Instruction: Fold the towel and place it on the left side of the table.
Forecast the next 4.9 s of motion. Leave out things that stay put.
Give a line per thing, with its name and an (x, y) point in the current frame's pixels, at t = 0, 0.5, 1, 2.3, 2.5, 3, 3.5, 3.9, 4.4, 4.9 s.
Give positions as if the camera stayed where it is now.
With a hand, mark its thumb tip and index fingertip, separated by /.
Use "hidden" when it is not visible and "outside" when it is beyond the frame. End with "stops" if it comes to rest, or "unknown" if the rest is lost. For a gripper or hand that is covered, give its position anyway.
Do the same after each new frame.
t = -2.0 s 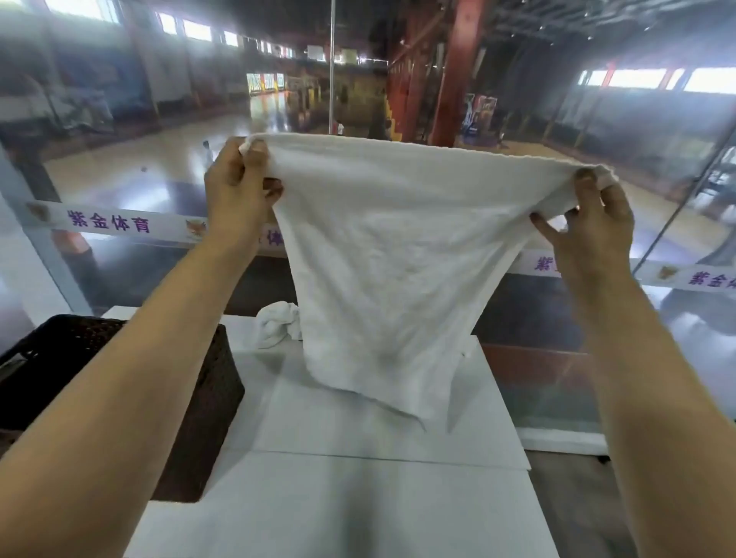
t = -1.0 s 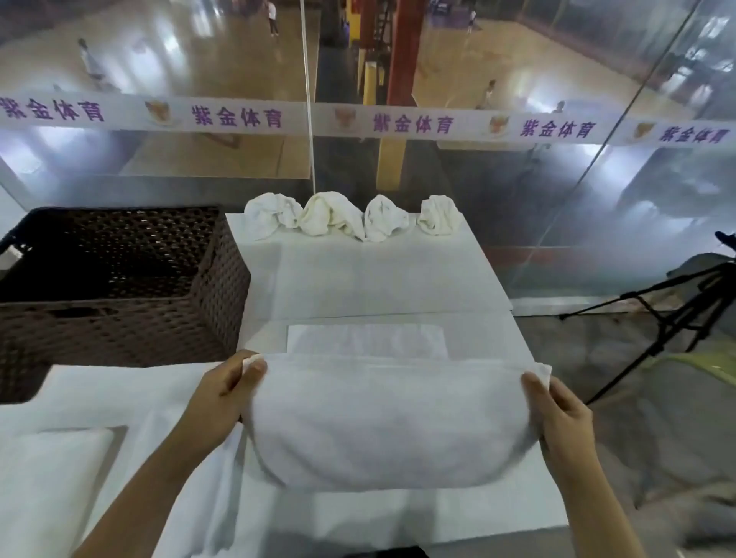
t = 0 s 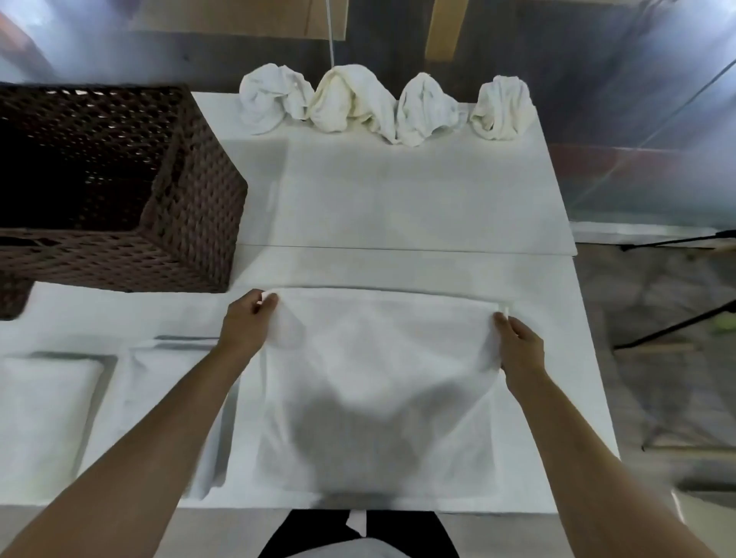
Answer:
white towel: (379, 391) (380, 388) (376, 396) (379, 473) (376, 452) (376, 414) (379, 406) (375, 408) (376, 404) (373, 463)
left hand: (272, 295)/(268, 313) (299, 332)/(283, 317) (276, 429)/(268, 414) (243, 509)/(246, 499) (244, 441)/(250, 443) (280, 388)/(262, 375) (379, 469)/(383, 439) (352, 434)/(356, 408) (356, 527)/(376, 481) (351, 490)/(351, 484)
right hand: (497, 317)/(491, 333) (478, 334)/(484, 327) (484, 457)/(489, 447) (529, 477)/(531, 479) (518, 421)/(516, 409) (465, 379)/(486, 357) (429, 411)/(431, 389) (403, 468)/(407, 454) (395, 466)/(406, 454) (435, 484)/(410, 489)

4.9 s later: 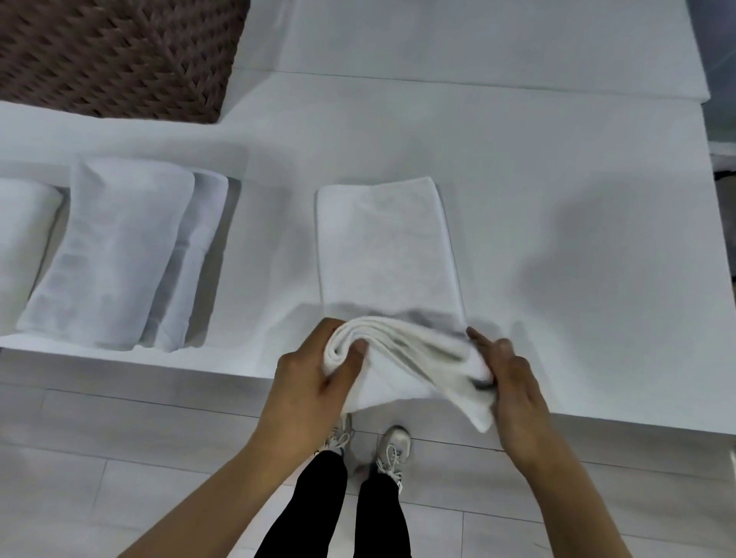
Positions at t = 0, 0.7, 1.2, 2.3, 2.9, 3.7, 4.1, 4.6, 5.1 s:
white towel: (397, 311) (390, 290) (376, 295) (338, 404) outside outside outside outside outside
left hand: (362, 340)/(363, 337) (334, 296)/(313, 252) (326, 307)/(309, 268) (253, 421)/(227, 387) outside outside outside outside outside
right hand: (491, 339)/(447, 355) (430, 262)/(430, 259) (413, 258)/(426, 261) (405, 395)/(399, 406) outside outside outside outside outside

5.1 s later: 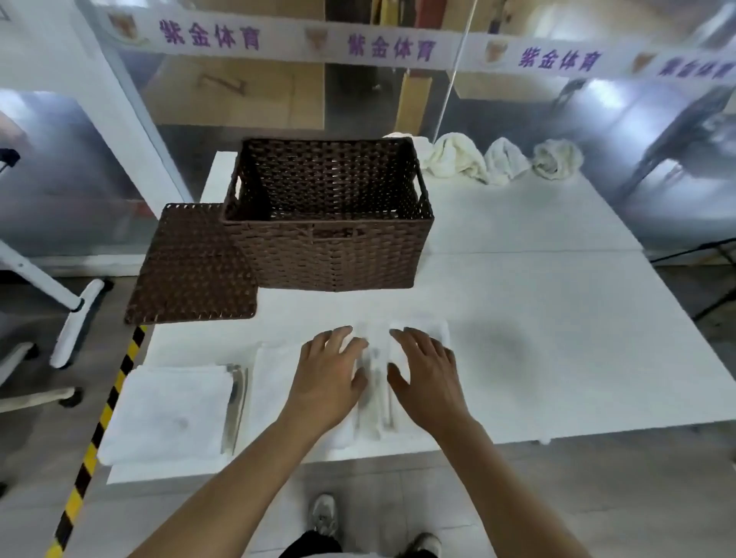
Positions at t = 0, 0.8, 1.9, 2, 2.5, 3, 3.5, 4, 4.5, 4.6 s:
cream and white towel: (557, 159) (557, 159) (557, 159) (557, 159) (557, 159) (562, 178) (577, 228) (622, 271) (625, 283) (627, 277)
left hand: (363, 366)/(366, 339) (573, 348)/(571, 325) (559, 227)/(557, 220) (556, 231)/(554, 222) (551, 242)/(544, 222) (551, 241)/(541, 224) (576, 258)/(572, 228) (631, 275)/(616, 263) (642, 239)/(629, 229) (643, 238)/(620, 214)
right hand: (391, 367)/(395, 332) (624, 358)/(630, 329) (607, 213)/(604, 199) (600, 209)/(596, 196) (563, 183)/(558, 166) (573, 202)/(567, 193) (596, 261)/(589, 250) (638, 257)/(640, 245) (667, 248)/(666, 231) (671, 256)/(674, 240)

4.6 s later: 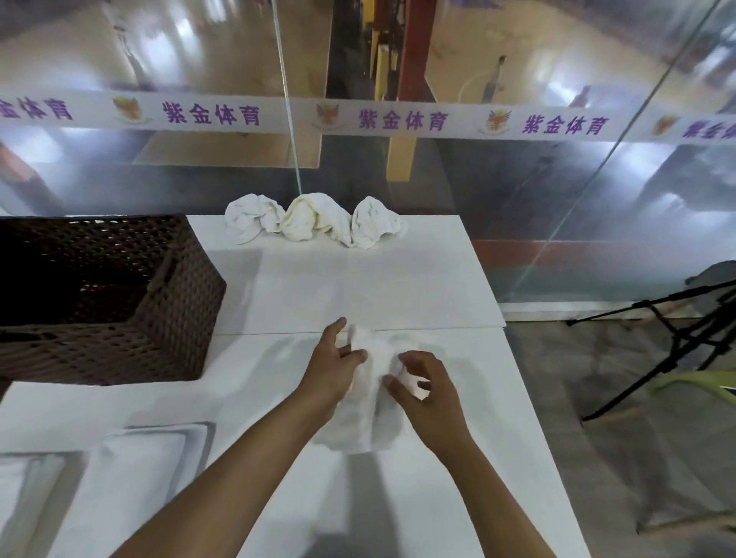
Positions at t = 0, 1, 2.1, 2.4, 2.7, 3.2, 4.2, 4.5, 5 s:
cream and white towel: (366, 397) (348, 418) (333, 370) (350, 279) (377, 171) (383, 180) (351, 489) (348, 454) (348, 438)
left hand: (364, 352)/(351, 318) (305, 386)/(311, 339) (266, 258)/(247, 293) (253, 175)/(244, 201) outside (222, 150)/(234, 132) (236, 458)/(243, 474) (245, 407)/(248, 422) (259, 437)/(250, 436)
right hand: (384, 382)/(400, 357) (380, 378)/(387, 376) (419, 339)/(422, 354) (458, 201)/(456, 204) (507, 7)/(509, 16) (530, 154)/(520, 149) (460, 429)/(456, 450) (435, 374)/(440, 397) (413, 379)/(424, 374)

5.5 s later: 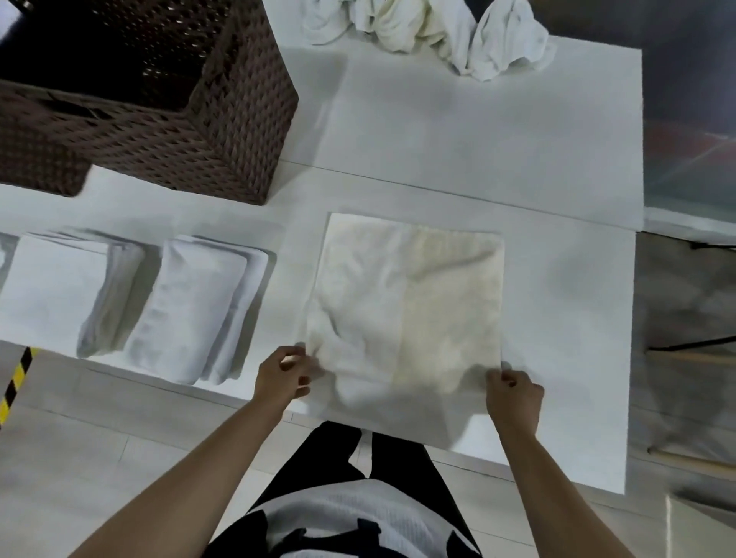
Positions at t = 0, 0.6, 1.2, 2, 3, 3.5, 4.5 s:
cream and white towel: (405, 305) (403, 312) (408, 310) (417, 278) (417, 276) (416, 275) (405, 319)
left hand: (310, 362)/(306, 356) (296, 365)/(293, 363) (297, 338)/(300, 325) (358, 256)/(351, 245) (384, 347)/(401, 316) (393, 357)/(400, 354) (363, 304)/(365, 313)
right hand: (498, 372)/(497, 378) (498, 383)/(500, 381) (516, 373)/(522, 367) (496, 270)/(506, 259) (440, 382)/(437, 335) (432, 382)/(433, 337) (434, 316)/(434, 310)

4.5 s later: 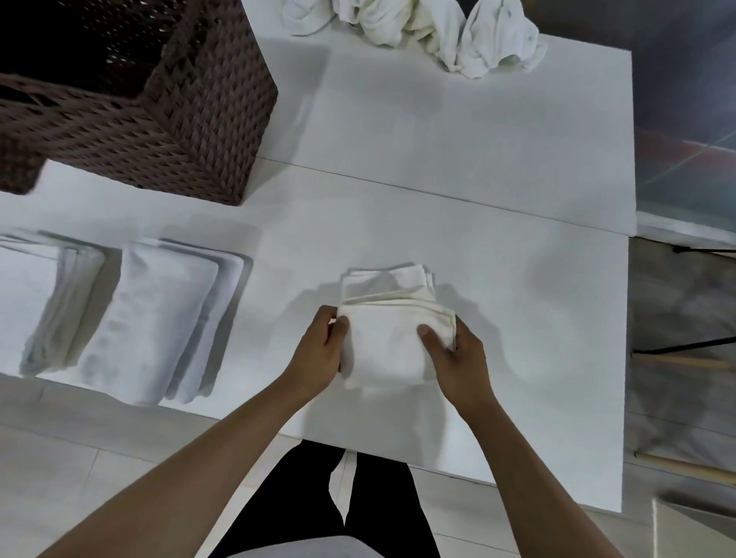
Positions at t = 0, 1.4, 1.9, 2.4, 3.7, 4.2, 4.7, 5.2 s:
cream and white towel: (391, 331) (397, 341) (351, 334) (159, 382) outside outside outside outside
left hand: (345, 316)/(348, 325) (359, 338)/(343, 310) (312, 346)/(297, 339) (98, 414)/(91, 402) outside outside outside outside
right hand: (422, 328)/(422, 321) (427, 360)/(437, 360) (388, 321)/(389, 317) (202, 349)/(224, 321) outside outside outside outside

